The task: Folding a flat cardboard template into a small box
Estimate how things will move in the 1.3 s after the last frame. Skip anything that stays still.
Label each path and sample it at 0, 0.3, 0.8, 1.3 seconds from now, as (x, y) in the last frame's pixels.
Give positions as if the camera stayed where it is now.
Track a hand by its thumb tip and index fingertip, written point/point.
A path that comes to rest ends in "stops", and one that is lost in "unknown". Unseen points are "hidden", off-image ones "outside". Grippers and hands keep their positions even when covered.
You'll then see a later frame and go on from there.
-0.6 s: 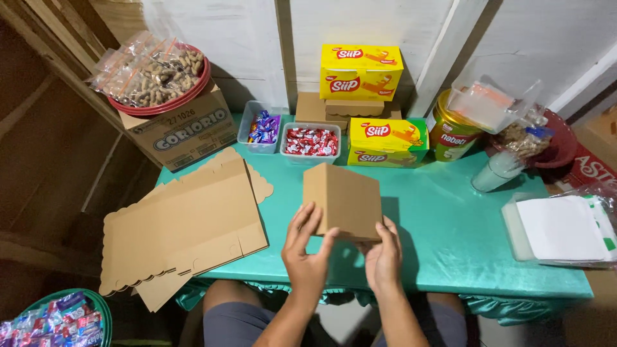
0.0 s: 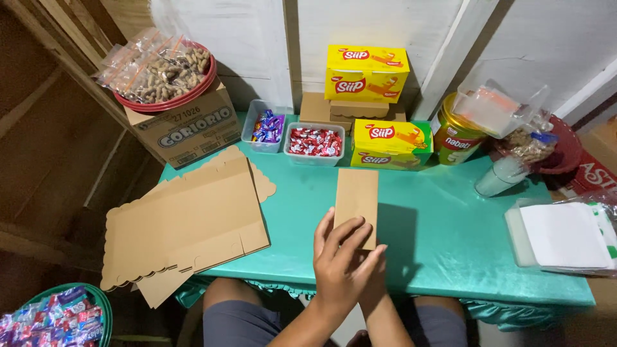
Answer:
small brown cardboard box: (357, 206) (350, 202) (350, 203) (333, 227)
left hand: (384, 244)/(368, 228) (345, 230)/(332, 212) (307, 220)/(307, 209) (283, 193)/(297, 189)
right hand: (375, 230)/(368, 219) (382, 228)/(380, 219) (385, 229)/(391, 218) (391, 244)/(384, 219)

